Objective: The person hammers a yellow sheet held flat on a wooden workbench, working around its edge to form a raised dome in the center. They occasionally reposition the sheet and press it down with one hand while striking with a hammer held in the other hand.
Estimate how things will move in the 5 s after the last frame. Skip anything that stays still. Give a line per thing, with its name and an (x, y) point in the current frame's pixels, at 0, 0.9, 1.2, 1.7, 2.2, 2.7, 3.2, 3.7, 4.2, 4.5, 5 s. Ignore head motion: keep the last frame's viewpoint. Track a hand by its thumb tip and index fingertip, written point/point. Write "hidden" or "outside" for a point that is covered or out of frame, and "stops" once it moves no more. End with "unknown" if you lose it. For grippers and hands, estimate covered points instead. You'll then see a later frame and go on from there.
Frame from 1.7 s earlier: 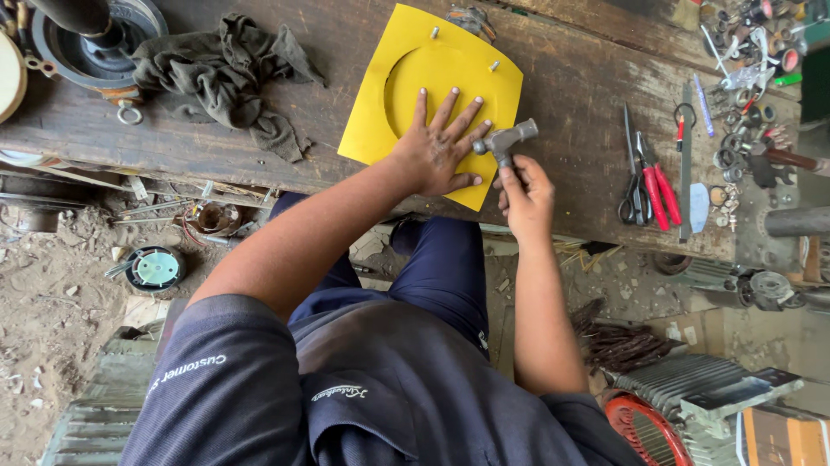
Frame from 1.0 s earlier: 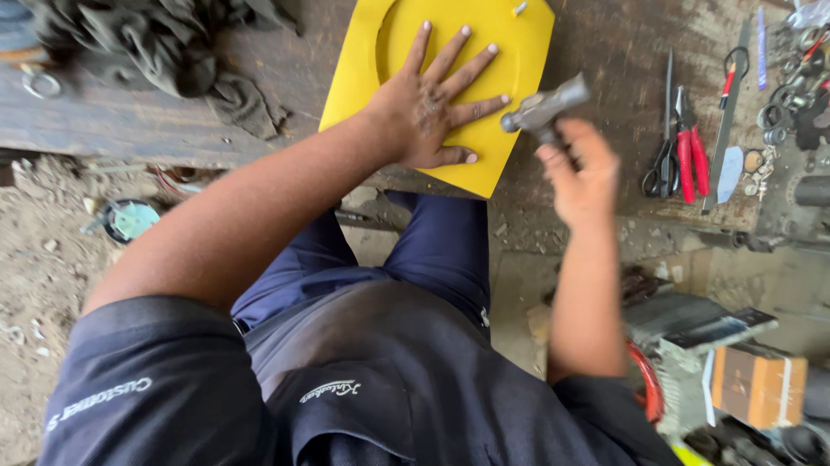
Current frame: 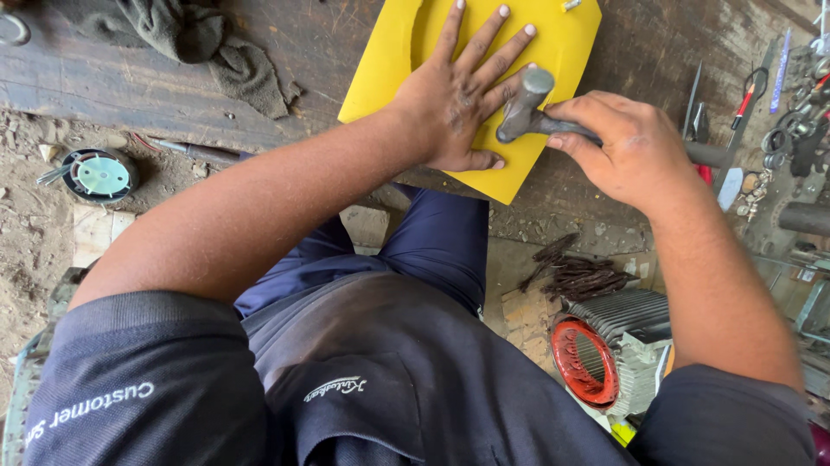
yellow sheet: (472, 71) (476, 62) (476, 63) (474, 59) stops
ball-peen hammer: (552, 123) (560, 115) (553, 121) (556, 118) (563, 107) (558, 119) (565, 114) (572, 101) (568, 101) (565, 109) (563, 99)
left hand: (498, 166)/(530, 69) (497, 164)/(537, 67) (497, 165)/(536, 68) (496, 163)/(539, 66) (494, 162)/(539, 63) (489, 164)/(533, 73) (488, 161)/(534, 71) (486, 158)/(536, 69) stops
right hand: (551, 143)/(554, 116) (557, 139)/(561, 110) (553, 137)/(553, 110) (556, 135)/(557, 106) (559, 133)/(561, 104) (562, 132)/(562, 105) (567, 132)/(567, 104) (569, 123)/(568, 95) (573, 120)/(574, 88) (567, 124)/(568, 94) (558, 122)/(556, 94)

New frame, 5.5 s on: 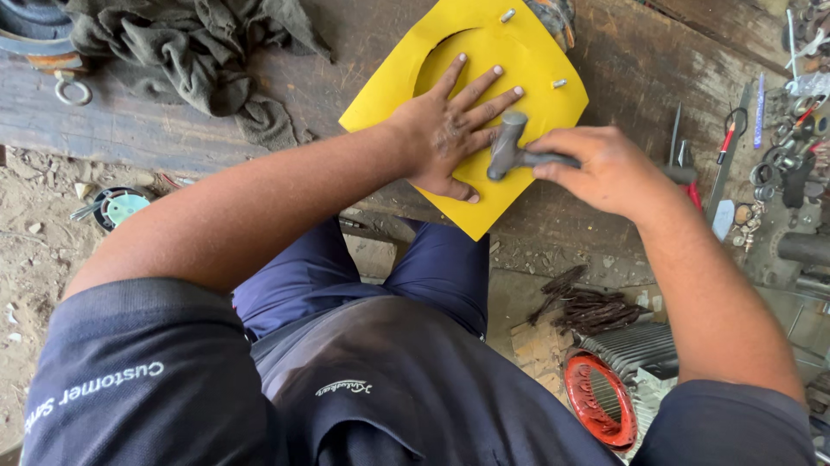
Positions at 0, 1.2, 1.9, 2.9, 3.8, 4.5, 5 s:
ball-peen hammer: (534, 158) (543, 153) (538, 158) (563, 144) (586, 163) (581, 187) (581, 187)
metal pump casing with studs: (555, 22) (555, 22) (562, 27) (565, 29) (558, 56) (558, 56) (570, 51)
left hand: (472, 201)/(507, 123) (470, 200)/(510, 121) (465, 198)/(508, 124) (464, 199)/(516, 123) (484, 162)/(458, 58) (476, 180)/(459, 71) (479, 180)/(463, 65)
right hand: (539, 167)/(535, 142) (542, 169)/(538, 143) (542, 170)/(537, 146) (573, 158)/(572, 133) (577, 173)/(598, 164) (488, 215)/(496, 190) (498, 195)/(514, 171)

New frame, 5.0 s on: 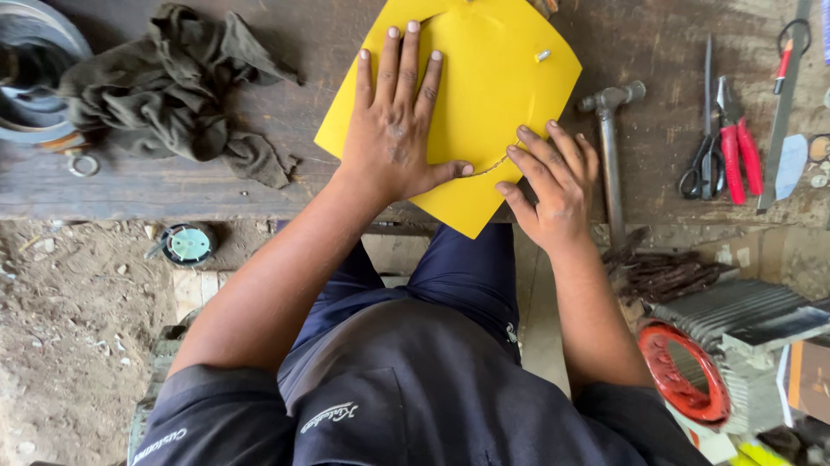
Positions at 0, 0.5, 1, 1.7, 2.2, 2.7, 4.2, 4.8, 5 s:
yellow sheet: (451, 101) (442, 102) (445, 117) (436, 120) (435, 115) (431, 114) (443, 104) (450, 104) (451, 98)
ball-peen hammer: (610, 149) (610, 149) (610, 149) (610, 149) (604, 147) (595, 136) (561, 117) stops
metal pump casing with studs: (546, 6) (569, 28) (580, 76) (566, 99) (562, 96) (552, 88) (544, 74) (545, 84) (543, 83)
left hand: (473, 170)/(432, 50) (437, 169)/(445, 40) (482, 184)/(481, 59) (470, 208)/(485, 78) (471, 203)/(486, 77) (473, 198)/(502, 87) (477, 192)/(509, 80) (468, 192)/(511, 75) (467, 191)/(511, 74)
right hand: (498, 181)/(514, 151) (463, 209)/(477, 175) (444, 220)/(459, 188) (522, 188)/(532, 178) (586, 149)/(609, 131) (587, 165)/(598, 130) (564, 140)/(557, 108) stops

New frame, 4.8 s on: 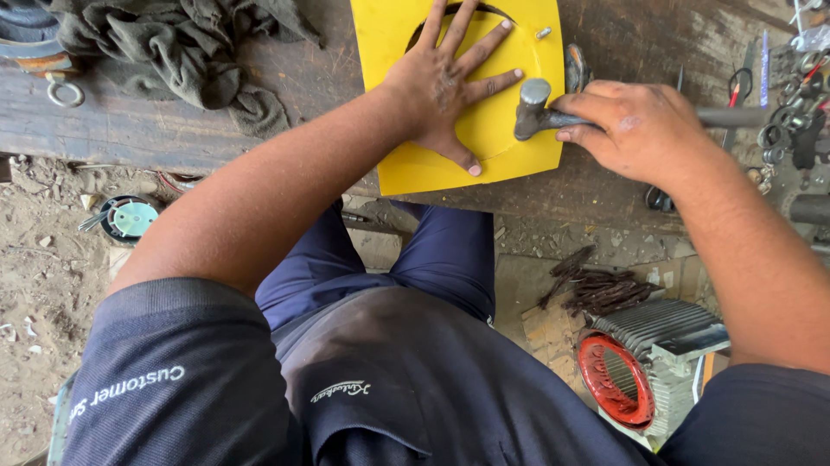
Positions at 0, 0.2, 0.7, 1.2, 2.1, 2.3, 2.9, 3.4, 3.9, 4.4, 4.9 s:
yellow sheet: (462, 91) (463, 85) (465, 81) (467, 81) (467, 80) (465, 80) (470, 79) (471, 78) stops
ball-peen hammer: (560, 119) (555, 119) (561, 115) (569, 103) (591, 93) (601, 81) (592, 89) (578, 97) (591, 77) (611, 57) (595, 67)
metal pump casing with studs: (576, 69) (576, 67) (575, 65) (578, 62) (581, 85) stops
right hand: (564, 136)/(563, 107) (559, 136)/(558, 107) (568, 134)/(565, 102) (573, 121)/(573, 90) (586, 113)/(592, 81) (593, 100)/(609, 67) (591, 103)/(597, 81) (586, 113)/(588, 89) (591, 93)/(594, 66) (606, 75)/(621, 49) (596, 82)/(598, 60)

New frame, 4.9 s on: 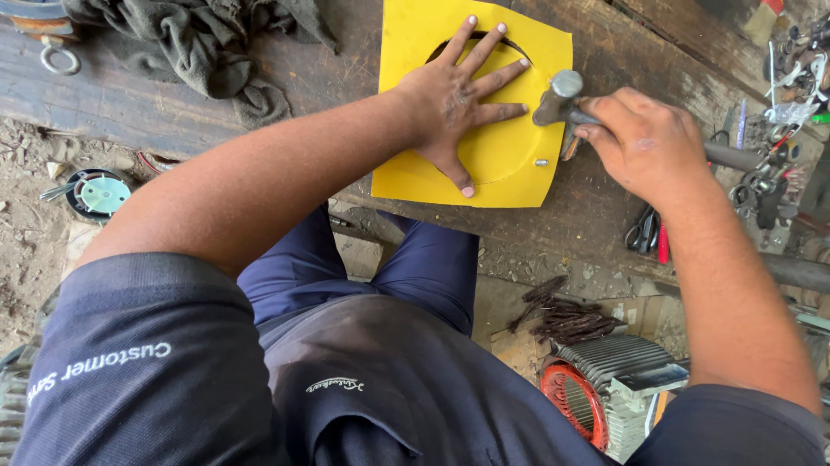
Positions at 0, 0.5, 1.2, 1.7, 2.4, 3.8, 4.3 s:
yellow sheet: (472, 105) (473, 102) (472, 102) (477, 102) (474, 101) (455, 118) (456, 117)
ball-peen hammer: (584, 116) (578, 117) (581, 126) (587, 122) (585, 122) (539, 152) (532, 153)
metal pump casing with studs: (571, 142) (571, 142) (571, 142) (571, 142) (571, 142) (569, 121) (567, 115)
left hand: (461, 195)/(523, 106) (460, 196)/(522, 107) (461, 194)/(522, 106) (467, 195)/(528, 104) (469, 192)/(525, 101) (446, 202)/(500, 107) (445, 201)/(498, 108)
right hand: (583, 131)/(587, 111) (581, 133)/(585, 112) (577, 145)/(584, 122) (584, 137)/(592, 116) (580, 139)/(594, 119) (545, 169)/(544, 150) (538, 166)/(538, 148)

